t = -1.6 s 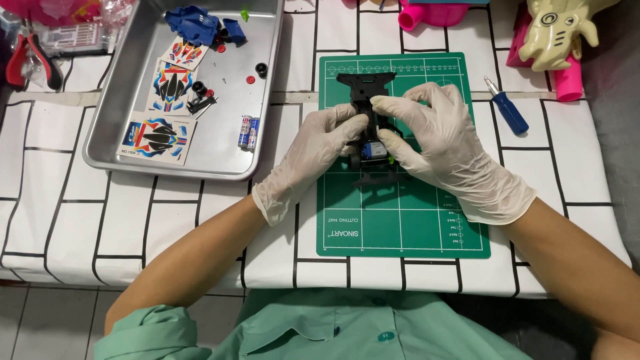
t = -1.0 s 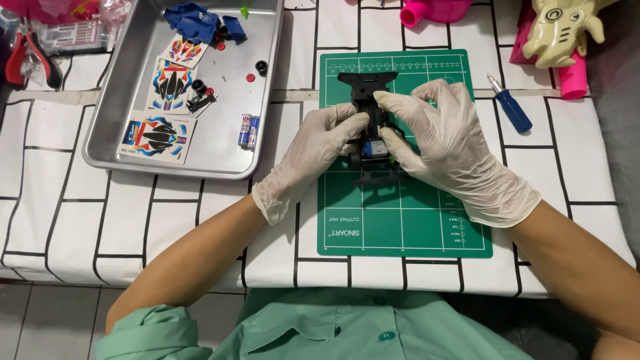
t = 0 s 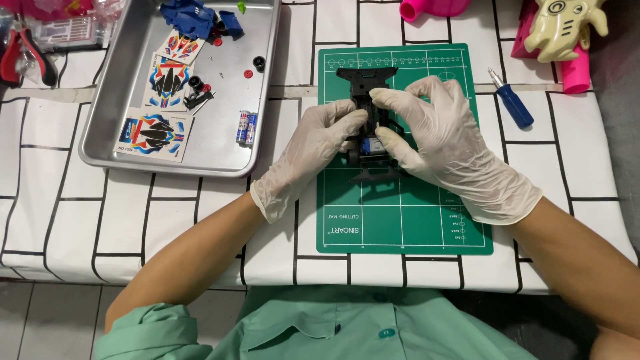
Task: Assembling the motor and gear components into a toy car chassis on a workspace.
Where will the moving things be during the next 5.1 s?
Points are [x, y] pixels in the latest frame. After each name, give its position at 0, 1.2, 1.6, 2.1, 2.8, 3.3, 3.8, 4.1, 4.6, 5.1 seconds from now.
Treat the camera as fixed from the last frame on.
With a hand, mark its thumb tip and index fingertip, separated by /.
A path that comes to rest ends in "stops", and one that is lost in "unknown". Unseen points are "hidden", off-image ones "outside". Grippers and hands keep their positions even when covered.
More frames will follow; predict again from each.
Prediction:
black toy car chassis with motor: [371, 123] [384, 105] [381, 110] stops
thin metal axle: hidden hidden hidden hidden hidden hidden hidden hidden [325, 99] [385, 122]
left hand: [377, 111]/[362, 135] [362, 118]/[364, 99] [358, 122]/[363, 104] [355, 124]/[361, 108] [224, 63]/[232, 63] [188, 113]/[201, 101] [197, 113]/[204, 97] [207, 98]/[222, 93] [327, 104]/[322, 92] [386, 129]/[383, 113]
right hand: [383, 127]/[375, 90] [405, 107]/[409, 89] [402, 107]/[401, 94] [402, 108]/[398, 93] [411, 90]/[405, 76] [410, 91]/[405, 75] [408, 90]/[404, 75] [408, 90]/[404, 75] [394, 107]/[393, 89] [384, 126]/[380, 109]

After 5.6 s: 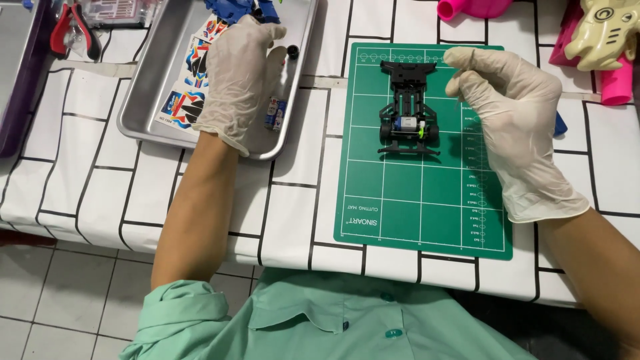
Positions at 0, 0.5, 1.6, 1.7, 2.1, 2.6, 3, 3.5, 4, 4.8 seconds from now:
thin metal axle: [459, 73] [455, 72] [421, 91] [417, 97] [403, 111] [405, 112] [408, 116] [411, 122] [409, 119] [407, 121]
black wheel hub: [293, 52] [289, 56] [392, 86] [391, 87] [398, 100] [400, 105] [404, 109] [403, 122] [401, 116] [399, 118]
left hand: [281, 49]/[280, 29] [281, 66]/[292, 50] [386, 88]/[400, 70] [388, 96]/[404, 72] [393, 112]/[403, 90] [393, 113]/[406, 92] [396, 121]/[407, 95] [400, 129]/[408, 105] stops
right hand: [455, 72]/[453, 57] [451, 75]/[445, 66] [432, 100]/[420, 102] [430, 104]/[417, 104] [419, 121]/[406, 115] [421, 120]/[409, 116] [421, 122]/[401, 130] [423, 125]/[410, 145] [418, 128]/[407, 135] [434, 115]/[422, 123]

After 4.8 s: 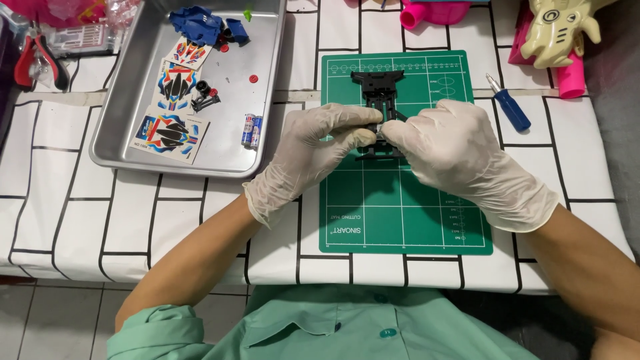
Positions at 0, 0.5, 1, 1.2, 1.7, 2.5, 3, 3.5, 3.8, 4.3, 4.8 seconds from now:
black wheel hub: [372, 128] [374, 134] [376, 141] [374, 136] [373, 132] [378, 133] [378, 135] [378, 138] [376, 132] [374, 130] [374, 140]
left hand: [375, 141]/[376, 117] [384, 137]/[387, 112] [383, 132]/[388, 128] [385, 148]/[383, 118] [383, 144]/[384, 118] [384, 140]/[385, 114] [379, 136]/[390, 119] [386, 144]/[388, 116] stops
right hand: [405, 122]/[395, 131] [388, 125]/[378, 143] [388, 139]/[394, 164] [387, 137]/[380, 150] [397, 129]/[382, 132] [394, 128]/[387, 134] [387, 131]/[396, 165] [389, 134]/[391, 164] [392, 136]/[386, 141] [391, 129]/[385, 130] [385, 138]/[378, 151]

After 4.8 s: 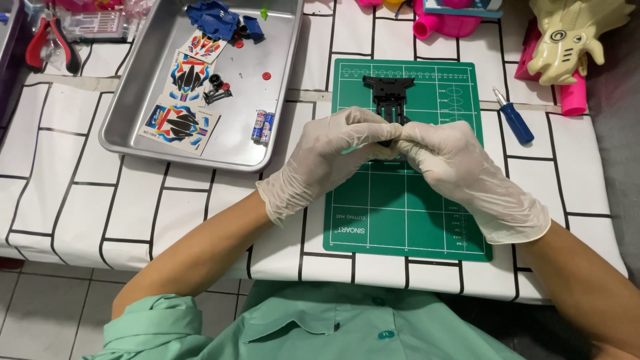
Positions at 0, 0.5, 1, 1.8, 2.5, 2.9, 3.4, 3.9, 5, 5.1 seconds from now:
black wheel hub: [386, 142] [386, 134] [400, 121] [400, 125] [404, 119] [426, 107] [410, 122] [408, 126] [406, 131] [406, 131]
black rubber tire: hidden hidden hidden hidden [295, 40] [415, 103] [403, 119] [404, 125] [402, 131] [403, 131]
left hand: [397, 149]/[400, 122] [390, 146]/[391, 124] [324, 60]/[313, 46] [245, 38]/[242, 38] [291, 43]/[293, 39] [416, 116]/[426, 85] [400, 130]/[408, 104] [408, 136]/[409, 105] [405, 136]/[408, 110] [403, 136]/[408, 109]
right hand: [397, 140]/[389, 153] [405, 136]/[397, 143] [411, 126]/[407, 119] [409, 130]/[408, 123] [412, 125]/[406, 127] [434, 112]/[431, 107] [415, 128]/[413, 119] [421, 125]/[415, 135] [416, 131]/[411, 143] [417, 132]/[413, 143]

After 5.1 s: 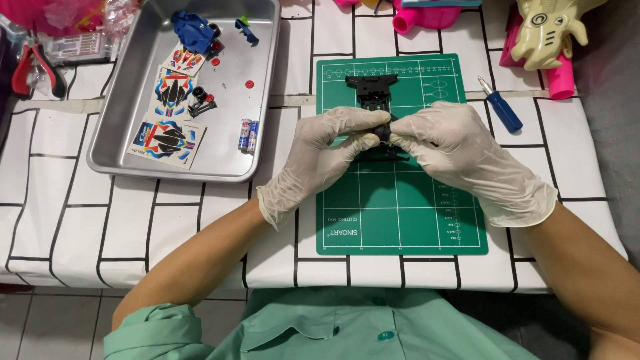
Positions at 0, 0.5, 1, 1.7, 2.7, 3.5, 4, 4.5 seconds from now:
left hand: [382, 136]/[384, 109] [382, 137]/[387, 112] [383, 132]/[388, 107] [392, 144]/[391, 115] [382, 135]/[389, 123] [394, 142]/[388, 111] [384, 135]/[381, 103] [384, 141]/[386, 111]
right hand: [397, 131]/[393, 142] [395, 131]/[392, 144] [398, 125]/[392, 138] [401, 129]/[393, 144] [392, 134]/[389, 147] [395, 129]/[389, 135] [397, 127]/[388, 130] [396, 133]/[390, 140]

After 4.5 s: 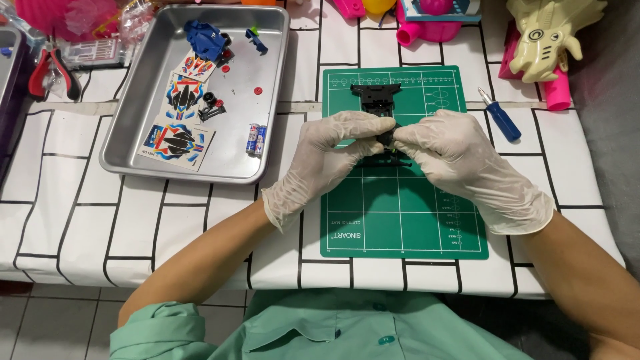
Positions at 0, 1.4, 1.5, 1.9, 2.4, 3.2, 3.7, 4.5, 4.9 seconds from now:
left hand: [388, 146]/[390, 117] [394, 155]/[390, 125] [395, 154]/[390, 122] [390, 135]/[388, 104] [388, 144]/[385, 123] [385, 137]/[391, 109] [383, 144]/[387, 129] [388, 146]/[386, 121] [382, 130]/[388, 109]
right hand: [400, 139]/[394, 146] [396, 141]/[387, 153] [397, 143]/[387, 152] [401, 124]/[398, 135] [397, 136]/[396, 149] [397, 130]/[393, 132] [400, 134]/[389, 138] [402, 134]/[393, 140] [406, 132]/[393, 135]

